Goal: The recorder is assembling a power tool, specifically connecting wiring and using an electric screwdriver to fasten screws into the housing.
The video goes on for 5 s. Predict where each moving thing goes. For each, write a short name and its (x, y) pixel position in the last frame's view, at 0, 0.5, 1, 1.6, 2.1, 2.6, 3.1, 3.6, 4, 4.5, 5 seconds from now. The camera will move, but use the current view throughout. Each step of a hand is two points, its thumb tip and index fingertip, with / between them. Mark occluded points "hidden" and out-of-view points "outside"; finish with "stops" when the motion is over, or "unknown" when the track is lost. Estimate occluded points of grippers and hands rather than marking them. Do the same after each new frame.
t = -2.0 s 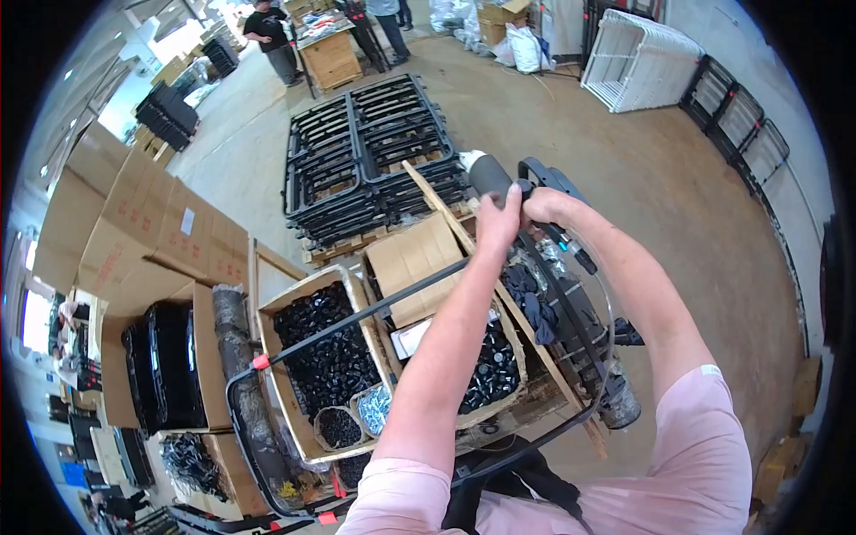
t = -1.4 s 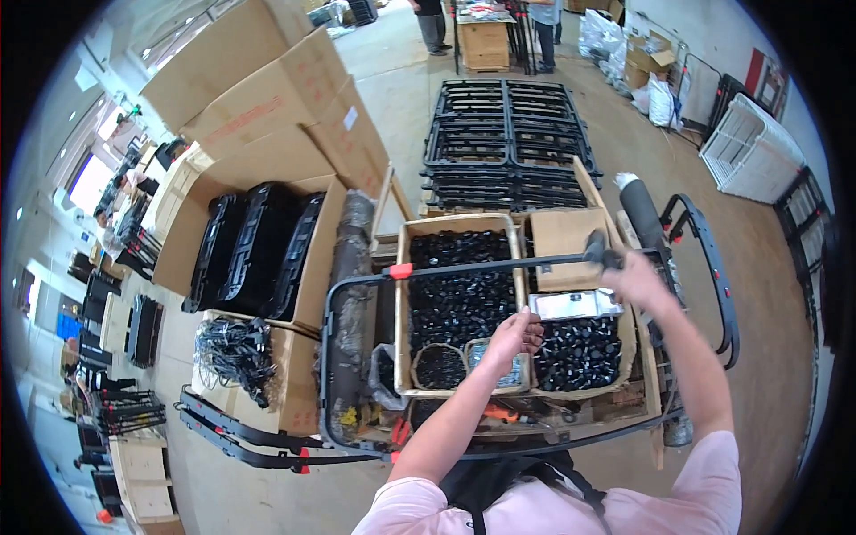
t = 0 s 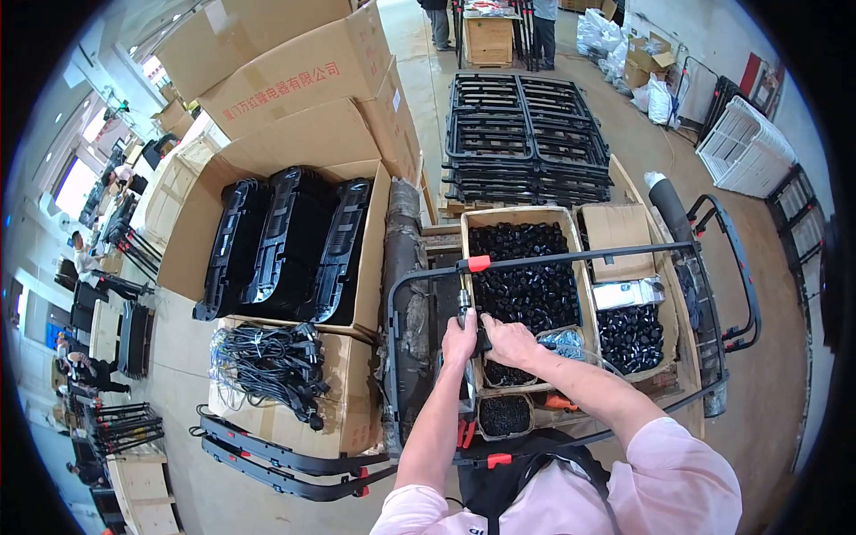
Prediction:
black pneumatic screwdriver: (472, 325) (467, 320) (467, 318) (467, 323) (479, 329) (484, 326) (486, 324) (486, 318) stops
left hand: (473, 311)/(461, 323) (474, 307)/(455, 318) (473, 307)/(453, 318) (473, 313)/(454, 323) (485, 320)/(465, 330) (490, 315)/(471, 326) (490, 312)/(472, 324) (493, 309)/(472, 320) (494, 305)/(471, 316) (491, 300)/(469, 311) unknown
right hand: (490, 355)/(490, 322) (486, 351)/(487, 312) (487, 348)/(485, 329) (486, 354)/(485, 334) (494, 362)/(497, 331) (501, 358)/(503, 325) (502, 356)/(505, 324) (503, 353)/(505, 314) (503, 348)/(505, 309) (501, 343)/(500, 316) (502, 349)/(501, 326)

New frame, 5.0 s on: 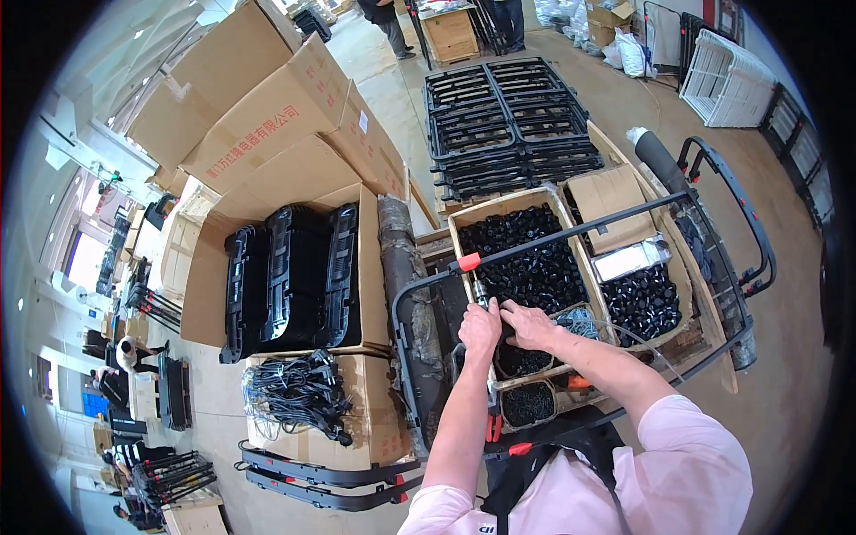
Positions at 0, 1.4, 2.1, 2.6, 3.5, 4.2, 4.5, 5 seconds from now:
black pneumatic screwdriver: (488, 310) (529, 474) (516, 484) (515, 478) (514, 479) (527, 479) stops
right hand: (510, 340)/(505, 318) (555, 493)/(543, 470) (533, 507)/(531, 480) (530, 505)/(533, 478) (529, 504)/(530, 488) (541, 506)/(542, 483) (543, 505)/(544, 476) (542, 502)/(545, 470)

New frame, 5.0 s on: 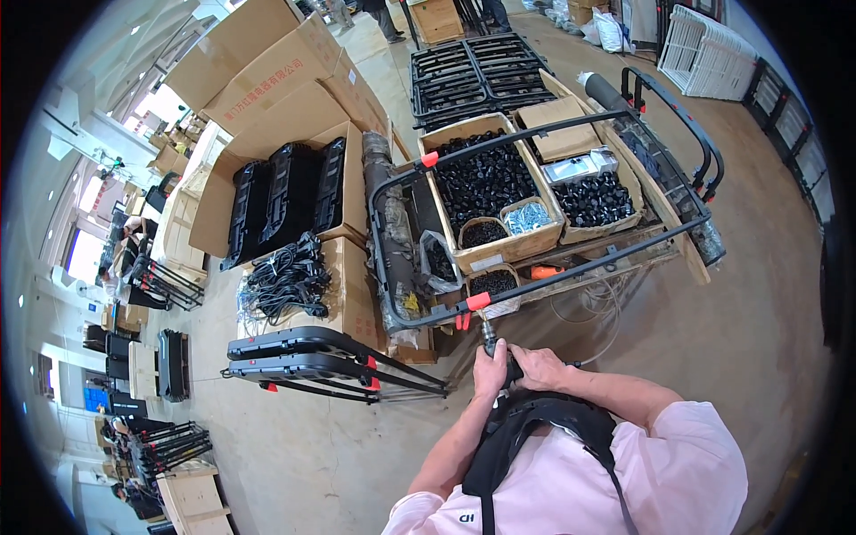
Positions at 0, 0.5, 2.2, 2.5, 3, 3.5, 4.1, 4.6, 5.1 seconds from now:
black pneumatic screwdriver: (498, 353) (497, 348) (637, 251) (635, 249) hidden hidden (642, 255) stops
black threaded knob foot: hidden hidden hidden (557, 201) (574, 178) (611, 114) (618, 114) stops
black threaded knob foot: hidden hidden hidden hidden hidden (605, 203) (670, 213) (687, 225) (708, 234)
left hand: (501, 341)/(493, 354) (501, 335)/(493, 347) (591, 235)/(589, 234) (568, 207)/(555, 200) (579, 180)/(577, 181) (614, 116)/(610, 114) (617, 115)/(620, 109) stops
right hand: (516, 386)/(514, 348) (518, 378)/(514, 352) (632, 282)/(643, 263) (631, 276)/(639, 257) (627, 226)/(626, 227) (611, 212)/(605, 206) (669, 218)/(665, 212) (686, 233)/(686, 225) (704, 240)/(708, 229)

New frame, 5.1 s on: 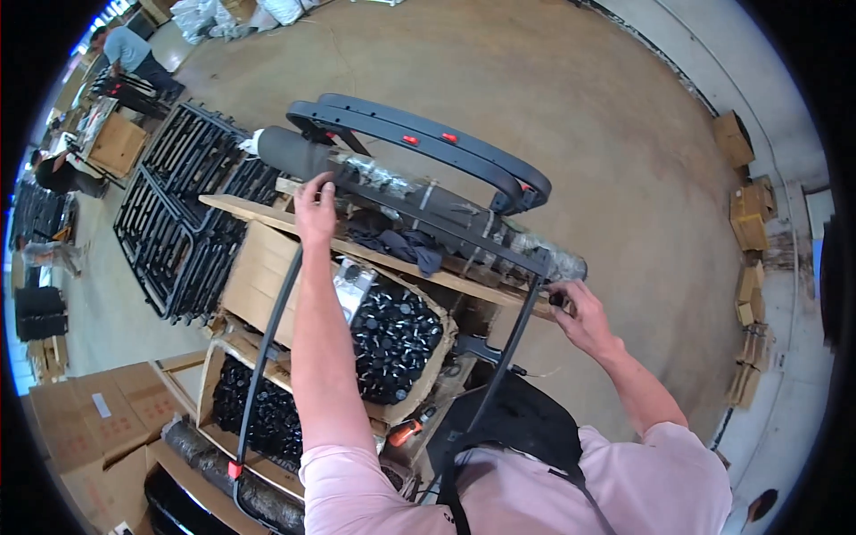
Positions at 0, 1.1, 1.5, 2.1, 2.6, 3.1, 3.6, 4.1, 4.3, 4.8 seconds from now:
black threaded knob foot: (558, 298) (544, 276) (549, 282) (551, 275) stops
left hand: (329, 187)/(325, 175) (328, 188)/(326, 178) (326, 192)/(321, 179) (332, 189)/(325, 179) (337, 189)/(330, 180) (329, 184)/(321, 176) (336, 191)/(326, 175) (348, 187)/(321, 175) (351, 182)/(311, 173) (346, 181)/(307, 165)
right hand: (556, 311)/(556, 292) (540, 285)/(548, 275) (544, 295)/(558, 283) (546, 286)/(561, 276) (563, 291)/(563, 280) (538, 283)/(561, 278) (547, 291)/(568, 283) (543, 282)/(566, 281) (543, 274)/(566, 280) (546, 268)/(567, 276)

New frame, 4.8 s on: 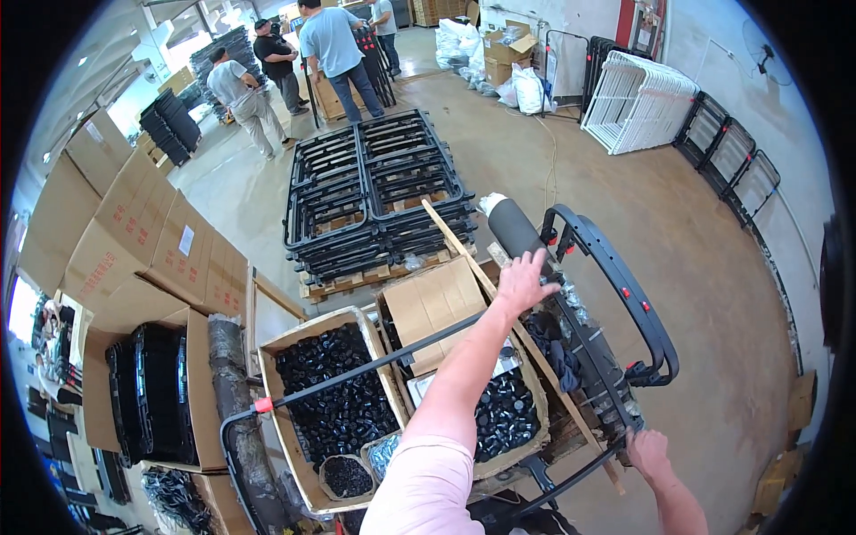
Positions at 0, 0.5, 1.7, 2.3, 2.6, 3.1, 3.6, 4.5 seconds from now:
black power cord: hidden hidden hidden hidden hidden hidden (176, 509) (144, 520)
left hand: (551, 282)/(531, 250) (550, 282)/(528, 261) (544, 285)/(528, 278) (537, 287)/(523, 277) (449, 352)/(439, 351) (248, 480)/(247, 478) (184, 507)/(187, 512) (146, 522)/(152, 521)
right hand: (630, 433)/(638, 447) (630, 432)/(638, 446) (630, 459)/(637, 449) (629, 457)/(635, 436) (629, 448)/(636, 427) (613, 426)/(632, 422) (629, 413)/(637, 414) (640, 406)/(648, 410)

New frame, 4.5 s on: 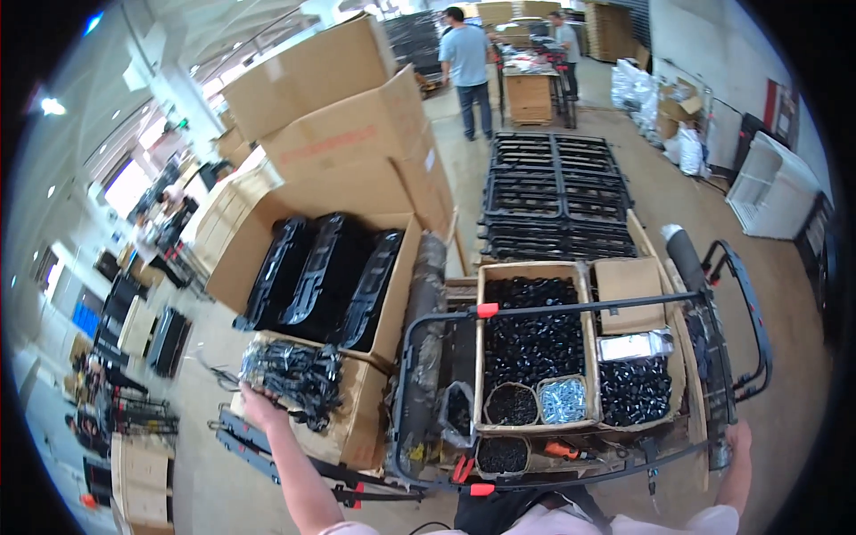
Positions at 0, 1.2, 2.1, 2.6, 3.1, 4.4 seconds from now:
black power cord: (235, 384) (603, 392) (626, 430) (628, 450) (657, 490) (594, 530)
left hand: (236, 387)/(247, 389) (590, 433)/(592, 437) (616, 459)/(619, 474) (591, 492)/(594, 496) (570, 462)/(566, 436) (547, 523)/(552, 499)
right hand: (729, 423)/(732, 431) (676, 406)/(677, 405) (642, 353)/(639, 367) (670, 332)/(664, 347) (658, 460)/(651, 484) (593, 524)/outside

